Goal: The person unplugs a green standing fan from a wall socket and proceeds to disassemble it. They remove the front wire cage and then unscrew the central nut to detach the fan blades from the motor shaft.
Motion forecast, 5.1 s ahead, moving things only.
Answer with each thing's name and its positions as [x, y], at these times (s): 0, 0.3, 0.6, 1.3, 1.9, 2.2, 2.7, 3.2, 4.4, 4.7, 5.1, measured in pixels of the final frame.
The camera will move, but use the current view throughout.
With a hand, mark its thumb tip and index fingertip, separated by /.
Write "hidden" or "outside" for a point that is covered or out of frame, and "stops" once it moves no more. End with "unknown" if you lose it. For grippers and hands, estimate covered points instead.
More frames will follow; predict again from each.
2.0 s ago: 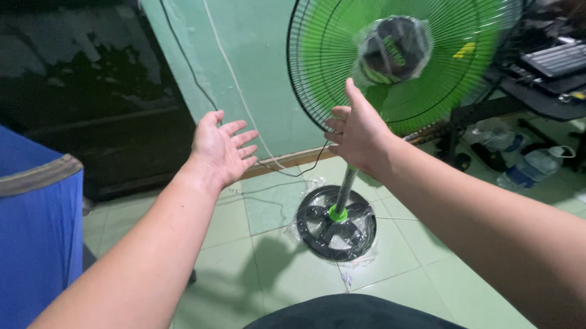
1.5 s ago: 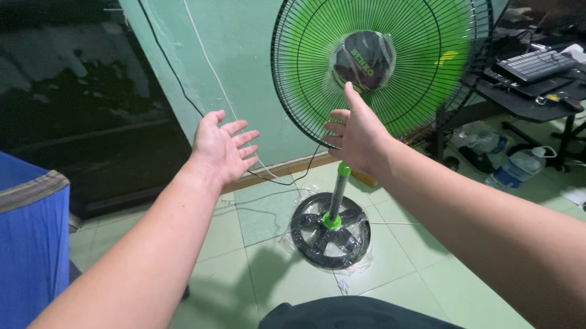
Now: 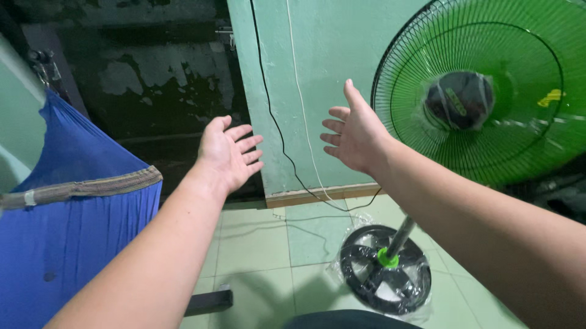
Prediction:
black power cord with plug: [283, 151] [283, 151] [283, 151] [283, 151] [283, 151] [283, 151] [230, 94] [219, 84] [220, 79] [223, 79] [217, 67]
left hand: [229, 118]/[252, 126] [230, 98]/[250, 109] [216, 75]/[237, 88] [197, 16]/[221, 33] outside outside outside outside outside outside outside
right hand: [349, 83]/[331, 113] [334, 54]/[321, 88] [310, 36]/[302, 71] outside/[262, 28] outside outside outside outside outside outside outside

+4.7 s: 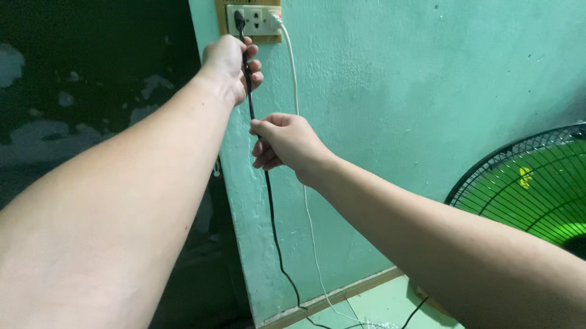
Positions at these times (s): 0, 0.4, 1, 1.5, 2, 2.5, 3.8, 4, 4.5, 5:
black power cord with plug: [276, 238] [272, 230] [272, 219] [271, 243] [275, 283] [312, 327] outside outside outside outside
left hand: [240, 49]/[247, 42] [230, 19]/[240, 21] [229, 4]/[241, 8] [234, 83]/[241, 86] [244, 118]/[251, 122] [306, 172]/[312, 174] [350, 314]/[347, 301] [341, 321]/[338, 316] outside outside
right hand: [252, 122]/[251, 135] [255, 102]/[253, 106] [250, 97]/[248, 101] [255, 164]/[255, 171] [278, 167]/[272, 175] [373, 181]/[353, 189] [473, 287]/[425, 287] [468, 293]/[421, 293] [470, 306]/[427, 306] [471, 309]/[428, 309]

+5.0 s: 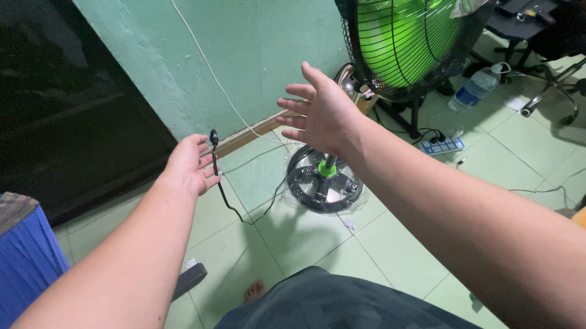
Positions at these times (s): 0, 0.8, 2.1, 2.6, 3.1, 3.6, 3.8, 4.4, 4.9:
black power cord with plug: [244, 221] [236, 237] stops
left hand: [205, 136]/[209, 145] [235, 103]/[238, 109] [296, 85]/[297, 91] [354, 82]/[347, 89] [401, 78]/[385, 85] [400, 73]/[388, 83] [397, 73]/[388, 83] [413, 65]/[399, 73] [427, 67]/[409, 74]
right hand: [305, 67]/[286, 89] [336, 73]/[311, 94] [394, 87]/[360, 103] [466, 81]/[421, 93] [511, 58]/[454, 78] [516, 43]/[457, 64] [515, 40]/[456, 60] [527, 16]/[465, 42] [541, 6]/[476, 35]

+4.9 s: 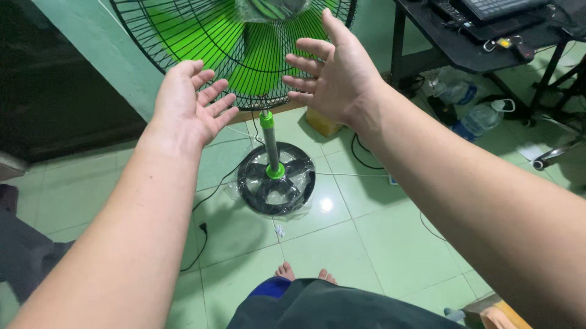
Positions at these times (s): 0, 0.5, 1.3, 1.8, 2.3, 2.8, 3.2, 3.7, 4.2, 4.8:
green standing fan: [258, 53] [258, 53] [258, 53] [252, 19] [245, 24] [246, 19] [253, 25] [252, 21] [256, 32] [261, 52]
left hand: [199, 62]/[214, 69] [198, 53]/[213, 62] [248, 62]/[259, 85] [244, 55]/[269, 36] [241, 65]/[269, 39] [234, 73]/[256, 58] [232, 70]/[254, 66] [241, 76]/[262, 86] [243, 86]/[265, 94] [233, 94]/[240, 81]
right hand: [327, 15]/[296, 41] [326, 6]/[295, 33] outside outside outside outside outside outside outside/[367, 10] outside/[365, 20]

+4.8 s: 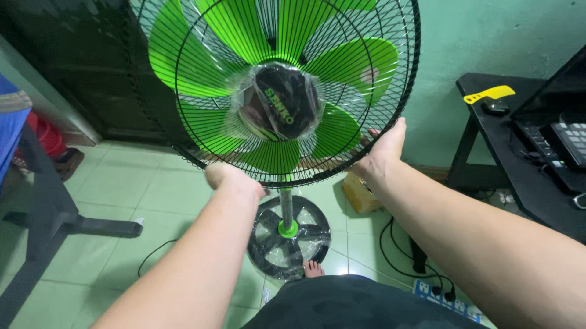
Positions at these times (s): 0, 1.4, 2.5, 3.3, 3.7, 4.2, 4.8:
green standing fan: [279, 123] [282, 130] [286, 137] [282, 140] [276, 144] [281, 142] [273, 142]
left hand: [219, 162]/[237, 149] [130, 117]/[147, 112] [139, 125]/[160, 125] [178, 167]/[200, 157] [175, 165]/[184, 153] stops
right hand: [404, 117]/[373, 129] [423, 62]/[401, 71] [416, 90]/[392, 106] [398, 106]/[391, 118] [413, 77]/[399, 96] [415, 79]/[406, 98] [384, 114]/[379, 126]

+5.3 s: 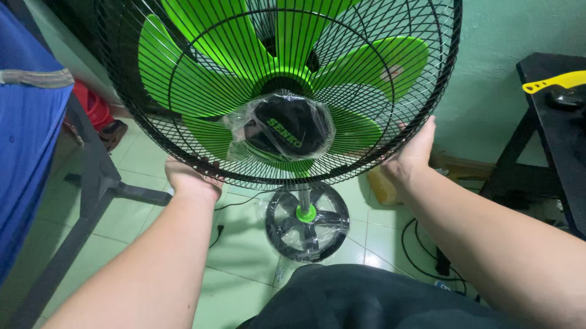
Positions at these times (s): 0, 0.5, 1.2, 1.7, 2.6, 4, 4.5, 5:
green standing fan: [286, 139] [282, 137] [291, 138] [293, 133] [304, 131] [299, 125] [294, 128] [289, 131]
left hand: [183, 144]/[193, 135] [182, 147]/[194, 138] [174, 152]/[192, 146] [168, 144]/[189, 132] [174, 146]/[193, 136] [168, 148]/[190, 131] [171, 145]/[191, 128] [176, 139]/[191, 127]
right hand: [431, 116]/[400, 113] [417, 133]/[380, 141] [394, 137]/[376, 131] [392, 140]/[374, 132] [378, 142]/[365, 140] [428, 108]/[406, 122] [450, 80]/[427, 106] [463, 41]/[439, 63]

